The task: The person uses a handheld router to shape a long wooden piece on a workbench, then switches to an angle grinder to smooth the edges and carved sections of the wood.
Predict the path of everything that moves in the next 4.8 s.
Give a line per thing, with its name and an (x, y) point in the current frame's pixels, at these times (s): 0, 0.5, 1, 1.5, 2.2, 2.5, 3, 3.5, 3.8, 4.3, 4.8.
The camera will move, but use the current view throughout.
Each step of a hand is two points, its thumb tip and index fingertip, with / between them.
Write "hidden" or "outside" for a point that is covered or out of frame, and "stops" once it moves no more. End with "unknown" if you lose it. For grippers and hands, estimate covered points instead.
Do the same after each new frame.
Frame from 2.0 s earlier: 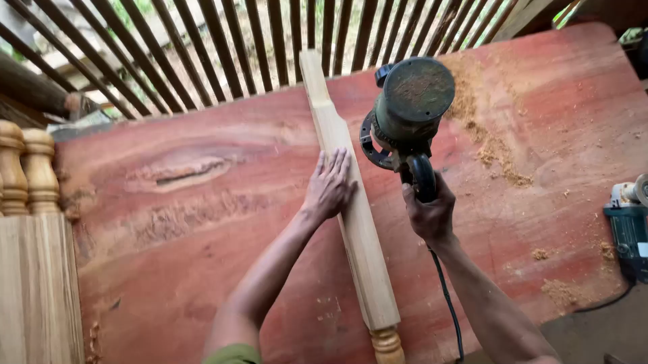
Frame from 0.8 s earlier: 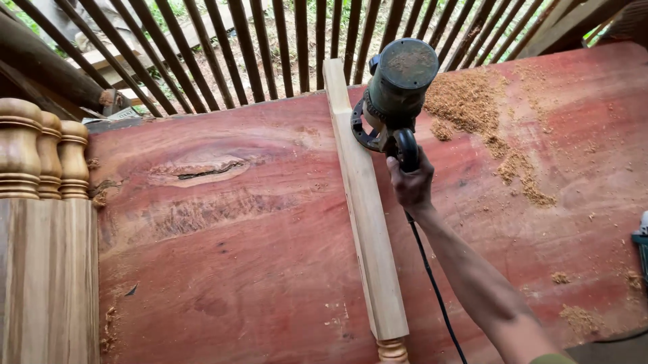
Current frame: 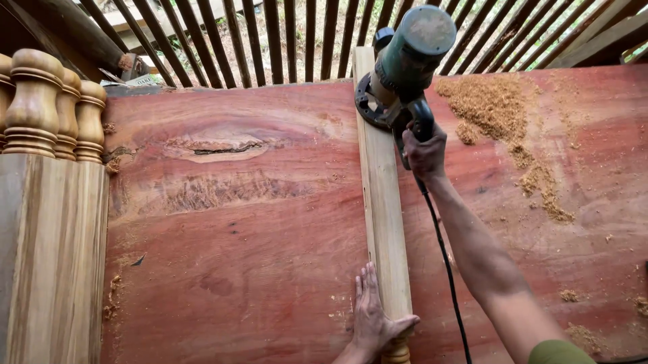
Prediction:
green handheld router: (406, 69) (408, 70) (405, 73) (405, 78) (413, 98) (419, 109) (418, 148) (424, 207) (429, 243) (432, 292) (437, 322)
wooden leg with turned end: (384, 208) (380, 208) (379, 210) (379, 209) (380, 215) (385, 226) (386, 250) (386, 286) (385, 332) (380, 319) (374, 331)
left hand: (420, 317)/(367, 265) (419, 316)/(366, 265) (419, 317)/(367, 264) (419, 317)/(368, 265) (417, 318)/(367, 266) (417, 321)/(369, 267) (391, 307)/(371, 269) (390, 351)/(374, 318) outside outside outside
right hand: (405, 128)/(408, 129) (399, 133)/(405, 129) (403, 135)/(409, 134) (406, 140)/(412, 139) (404, 161)/(410, 161) (402, 169)/(406, 168) (405, 206)/(406, 202) (411, 264)/(412, 262) (414, 301)/(415, 298) (418, 351)/(420, 348) outside

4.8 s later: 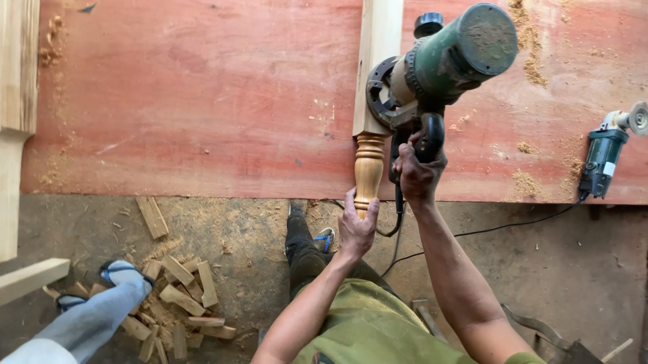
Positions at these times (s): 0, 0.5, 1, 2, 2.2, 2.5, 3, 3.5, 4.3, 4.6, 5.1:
green handheld router: (433, 73) (429, 104) (429, 123) (431, 114) (429, 120) (428, 123) (429, 120) (431, 98) (440, 63) (429, 97) (429, 82)
wooden leg with turned end: (379, 42) (373, 64) (374, 75) (374, 69) (372, 74) (369, 76) (367, 76) (376, 51) (395, 21) (393, 35) (388, 22)
left hand: (379, 200)/(364, 188) (375, 200)/(363, 192) (375, 201)/(363, 191) (373, 201)/(361, 193) (372, 201)/(360, 192) (371, 200)/(359, 191) (371, 203)/(359, 192) (375, 205)/(355, 193) (386, 160)/(361, 136) (379, 159)/(360, 134) (380, 160)/(360, 134)
right hand: (403, 144)/(408, 139) (399, 173)/(405, 169) (398, 189)/(404, 184) (398, 182)/(405, 176) (396, 187)/(403, 182) (394, 189)/(400, 184) (399, 184)/(403, 182) (405, 167)/(409, 165) (414, 132)/(420, 123) (403, 165)/(408, 162) (403, 150)/(407, 148)

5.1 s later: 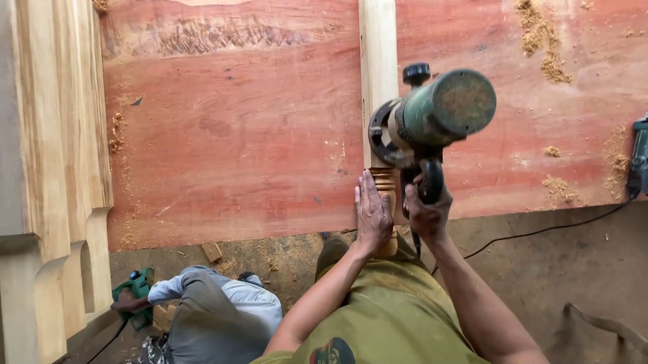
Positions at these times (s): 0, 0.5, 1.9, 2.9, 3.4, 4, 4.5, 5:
green handheld router: (425, 119) (425, 89) outside outside outside outside outside outside
wooden leg with turned end: (380, 71) (377, 60) (378, 74) (378, 53) stops
left hand: (389, 196)/(369, 171) (389, 196)/(369, 171) (401, 205)/(369, 167) (397, 200)/(366, 166) stops
right hand: (409, 184)/(413, 182) (412, 155)/(414, 152) (413, 73)/(414, 66) (412, 9)/(415, 6) outside outside outside outside

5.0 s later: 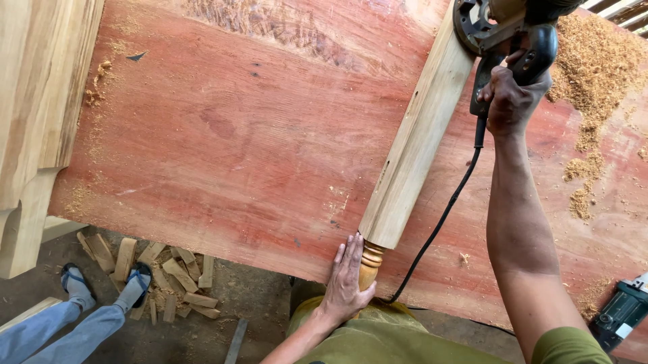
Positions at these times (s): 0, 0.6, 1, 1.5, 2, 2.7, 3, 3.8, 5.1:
green handheld router: (516, 20) (516, 7) outside outside (644, 105) (580, 204) (605, 239) (627, 191) outside
wooden leg with turned end: (424, 123) (426, 122) (431, 119) (415, 120) (404, 131) (385, 130) (386, 130) (410, 147) (455, 129)
left hand: (374, 282)/(361, 240) (374, 282)/(360, 240) (377, 281)/(358, 243) (373, 295)/(359, 271) (370, 298)/(343, 279) (329, 289)/(300, 271) (324, 288)/(301, 280) (337, 306)/(317, 292) (433, 208)/(405, 177)
right hand: (499, 71)/(507, 67) (502, 53)/(511, 45) (514, 32)/(524, 28) (585, 115)/(593, 119) (557, 184)/(572, 185) (543, 262)/(549, 265) (565, 298)/(570, 297) (570, 251)/(578, 254) (573, 15)/outside

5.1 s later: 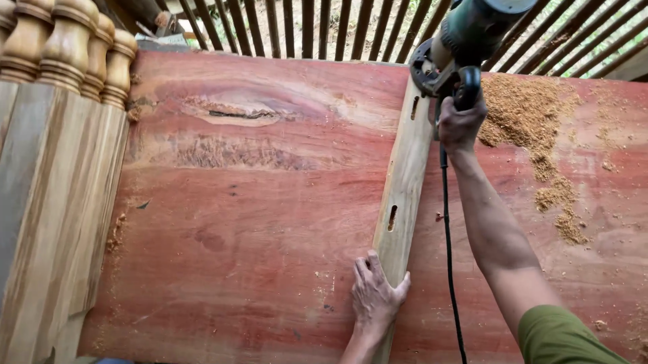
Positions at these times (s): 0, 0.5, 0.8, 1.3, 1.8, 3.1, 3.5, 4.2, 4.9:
green handheld router: (469, 36) (466, 31) (464, 27) (459, 30) (458, 34) (454, 89) (457, 104) (440, 146) (428, 225)
wooden leg with turned end: (402, 200) (400, 200) (397, 198) (394, 198) (395, 197) (394, 207) (394, 208) (389, 222) (379, 288)
left hand: (408, 275)/(372, 252) (405, 275)/(368, 251) (405, 275)/(368, 252) (404, 274)/(367, 251) (403, 273)/(368, 251) (403, 276)/(368, 255) (404, 281)/(369, 259) (384, 269)/(370, 260) (345, 322)/(348, 317)
right hand: (453, 98)/(454, 86) (450, 89)/(450, 82) (442, 88)/(449, 80) (443, 89)/(449, 86) (444, 97)/(447, 94) (438, 153)/(443, 151) (443, 169)/(447, 164) (424, 195)/(427, 189) (407, 275)/(409, 271)

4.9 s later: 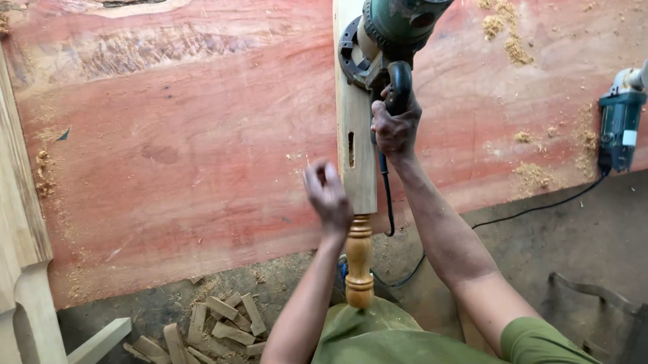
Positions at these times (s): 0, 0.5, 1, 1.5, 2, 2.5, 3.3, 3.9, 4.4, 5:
green handheld router: (390, 32) (395, 83) (403, 135) (405, 185) (413, 205) (414, 222) (410, 205) (412, 181) (406, 152) (406, 153)
wooden leg with turned end: (355, 126) (357, 147) (349, 146) (349, 152) (355, 161) (353, 168) (351, 163) (351, 148) (363, 108) (364, 108)
left hand: (331, 169)/(333, 168) (371, 261)/(364, 273) (369, 265)/(366, 267) (366, 267)/(370, 275) (365, 263)/(369, 269) (363, 266)/(368, 269) (365, 268)/(369, 275) (364, 270)/(367, 273) (369, 267)/(370, 260) (370, 265)/(374, 270)
right hand: (380, 103)/(382, 95) (385, 150)/(388, 143) (390, 204)/(393, 198) (389, 249)/(394, 244) (393, 271)/(399, 267) (393, 287)/(398, 283) (396, 273)/(400, 268) (397, 247)/(401, 242) (395, 222)/(398, 219) (392, 219)/(399, 218)

